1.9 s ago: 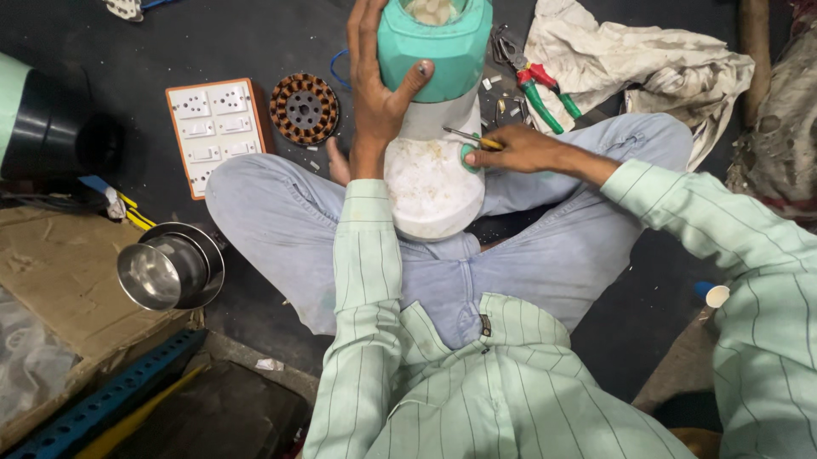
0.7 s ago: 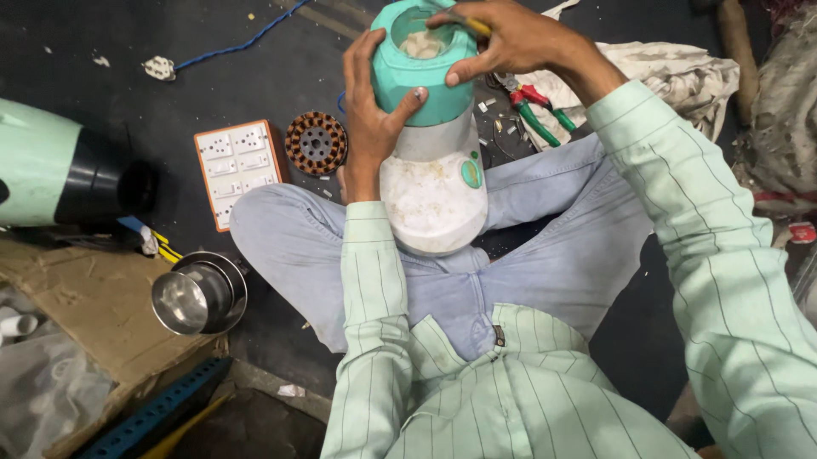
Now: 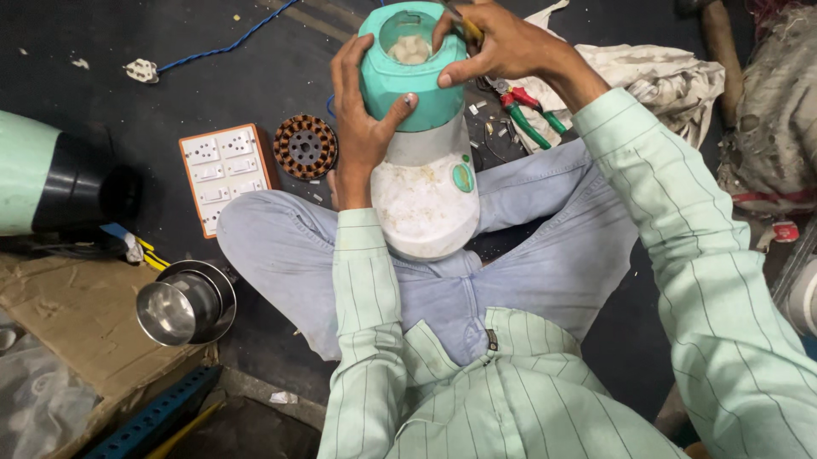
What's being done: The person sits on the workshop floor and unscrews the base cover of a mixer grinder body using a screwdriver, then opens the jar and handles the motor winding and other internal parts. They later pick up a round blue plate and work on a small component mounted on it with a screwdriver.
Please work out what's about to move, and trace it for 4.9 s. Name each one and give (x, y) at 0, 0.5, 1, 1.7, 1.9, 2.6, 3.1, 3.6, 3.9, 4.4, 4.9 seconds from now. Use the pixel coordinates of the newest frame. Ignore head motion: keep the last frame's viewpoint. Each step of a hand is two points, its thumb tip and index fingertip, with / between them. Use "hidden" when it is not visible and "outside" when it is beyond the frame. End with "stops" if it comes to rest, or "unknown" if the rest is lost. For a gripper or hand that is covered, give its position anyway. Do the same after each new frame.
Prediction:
green-handled screwdriver with yellow shaft: (472, 31) (464, 29) (515, 127) (464, 158) (475, 180) (466, 166) (473, 167) (465, 183) (460, 192) (470, 176) (417, 5)
left hand: (419, 98)/(369, 35) (416, 99)/(367, 40) (410, 101)/(363, 42) (398, 106)/(353, 49) (400, 109)/(357, 50) (400, 106)/(355, 47) (405, 107)/(361, 51) (401, 107)/(354, 50) (399, 106)/(353, 46) (400, 100)/(353, 40) (406, 97)/(361, 38)
right hand: (441, 84)/(437, 39) (446, 86)/(430, 28) (473, 129)/(476, 111) (445, 173)/(449, 167) (461, 195)/(459, 172) (455, 177)/(452, 160) (466, 193)/(467, 173) (476, 187)/(455, 180) (478, 183)/(457, 180) (479, 162)/(458, 157) (398, 38)/(404, 8)

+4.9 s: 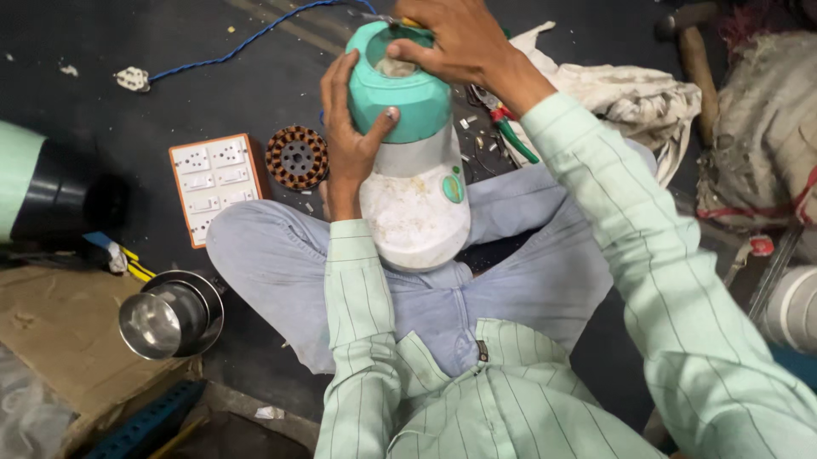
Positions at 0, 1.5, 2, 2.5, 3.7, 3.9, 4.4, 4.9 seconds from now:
green-handled screwdriver with yellow shaft: (411, 23) (442, 38) (444, 38) (447, 39) stops
left hand: (400, 111)/(356, 53) (402, 83)/(378, 52) (400, 83)/(392, 61) (403, 85)/(389, 44) (401, 86)/(390, 67) (401, 87)/(392, 72) (402, 86)/(382, 40) (400, 85)/(372, 36)
right hand: (393, 54)/(398, 25) (412, 42)/(418, 49) (414, 41)/(419, 47) (417, 43)/(419, 48) (417, 44)/(422, 50) (421, 45)/(425, 45) stops

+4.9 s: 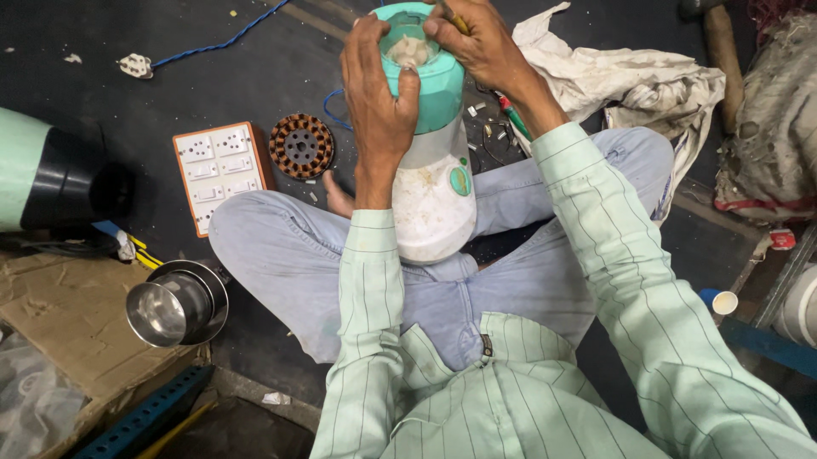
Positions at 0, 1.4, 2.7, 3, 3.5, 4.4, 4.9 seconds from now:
green-handled screwdriver with yellow shaft: (460, 24) (458, 23) (463, 24) (465, 23) (465, 23) (529, 78) (481, 188)
left hand: (407, 69)/(378, 17) (409, 71)/(374, 8) (410, 71)/(378, 12) (411, 69)/(396, 35) (411, 68)/(393, 27) (408, 67)/(397, 50) (403, 74)/(391, 56)
right hand: (429, 26)/(436, 26) (429, 28)/(432, 32) (434, 30)/(449, 38) (434, 28)/(435, 33) (434, 26)/(439, 32) (492, 58)/(497, 66) (466, 206)/(459, 169)

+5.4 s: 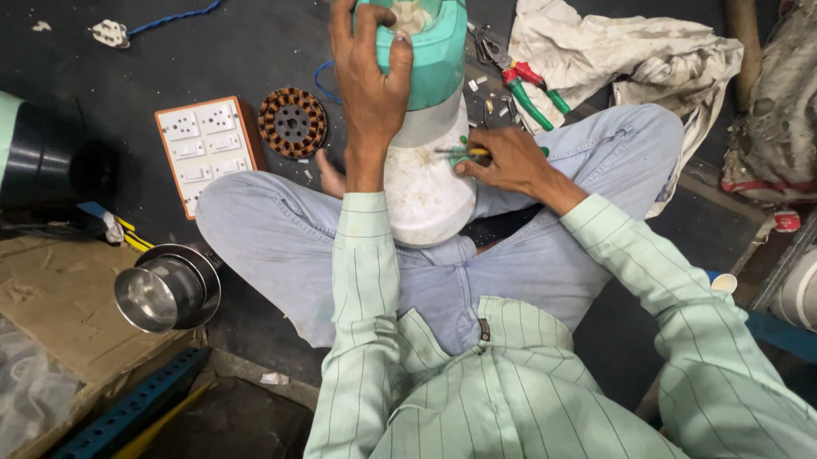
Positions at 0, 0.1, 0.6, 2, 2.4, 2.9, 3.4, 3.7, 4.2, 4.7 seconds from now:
white and teal mixer grinder base: (424, 115) (425, 116) (425, 112) (425, 113) (425, 113) (412, 119) (384, 74) (417, 91) (410, 71) (395, 81)
green-handled screwdriver with yellow shaft: (483, 152) (482, 157) (478, 149) (477, 151) (478, 147) (501, 160) (526, 142) (523, 141) (511, 130) (500, 146)
left hand: (402, 40)/(388, 21) (403, 42)/(389, 21) (404, 38)/(391, 20) (402, 37)/(389, 18) (401, 37)/(388, 19) (426, 81)/(394, 26) (357, 12)/(308, 38) (432, 51)/(377, 47) (428, 36)/(378, 23) (265, 21)/(233, 2)
right hand: (455, 170)/(474, 153) (454, 172)/(470, 153) (464, 180)/(467, 150) (455, 158)/(469, 158) (455, 144)/(475, 170) (487, 133)/(478, 153) (538, 110)/(521, 115) (510, 126)/(510, 122) (492, 125)/(492, 111) (473, 138)/(488, 129)

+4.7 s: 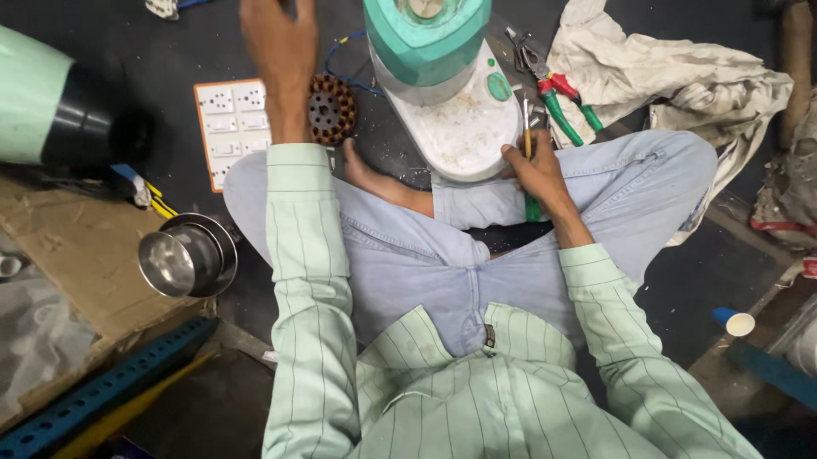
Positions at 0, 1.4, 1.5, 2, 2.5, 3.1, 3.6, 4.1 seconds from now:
green-handled screwdriver with yellow shaft: (529, 156) (530, 146) (517, 160) (516, 166) (515, 162) (516, 157) (514, 157) (513, 149)
round copper motor winding: (328, 110) (416, 152) (442, 161) (461, 167) (460, 161) (460, 161) (446, 150) (362, 20)
left hand: (313, 6)/outside (369, 162)/(402, 106) (397, 164)/(431, 118) (453, 176)/(440, 151) (457, 172)/(440, 144) (456, 172)/(442, 144) (431, 158)/(422, 137) (326, 26)/outside
right hand: (502, 144)/(519, 137) (512, 136)/(508, 134) (503, 148)/(493, 145) (491, 163)/(488, 143) (496, 155)/(492, 139) (497, 155)/(494, 146) (505, 144)/(489, 138) (500, 134)/(490, 132)

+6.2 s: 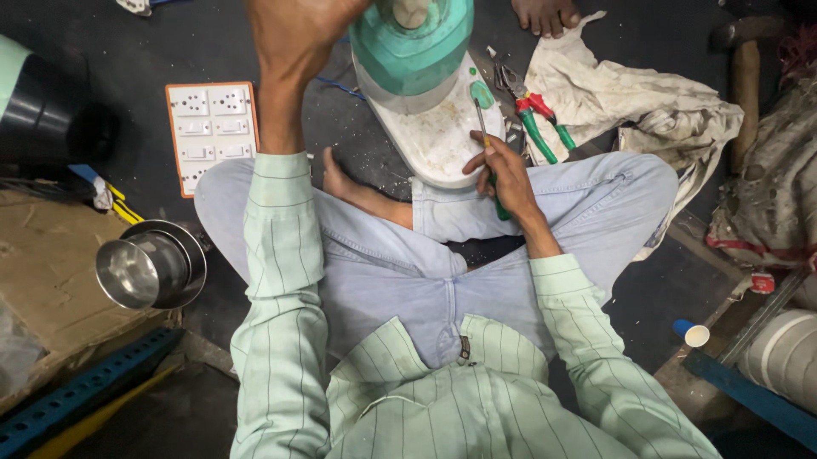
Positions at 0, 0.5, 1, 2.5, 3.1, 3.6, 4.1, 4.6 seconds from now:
green-handled screwdriver with yellow shaft: (490, 156) (489, 153) (488, 152) (489, 154) (528, 142) (497, 160) (492, 157) (499, 148)
round copper motor winding: hidden hidden outside outside (425, 2) (406, 35) (396, 33) (407, 19)
right hand: (490, 149)/(475, 134) (488, 147)/(473, 134) (485, 142)/(470, 129) (484, 142)/(474, 131) (532, 124)/(520, 108) (487, 151)/(488, 131) (479, 152)/(481, 130) (486, 139)/(490, 120)

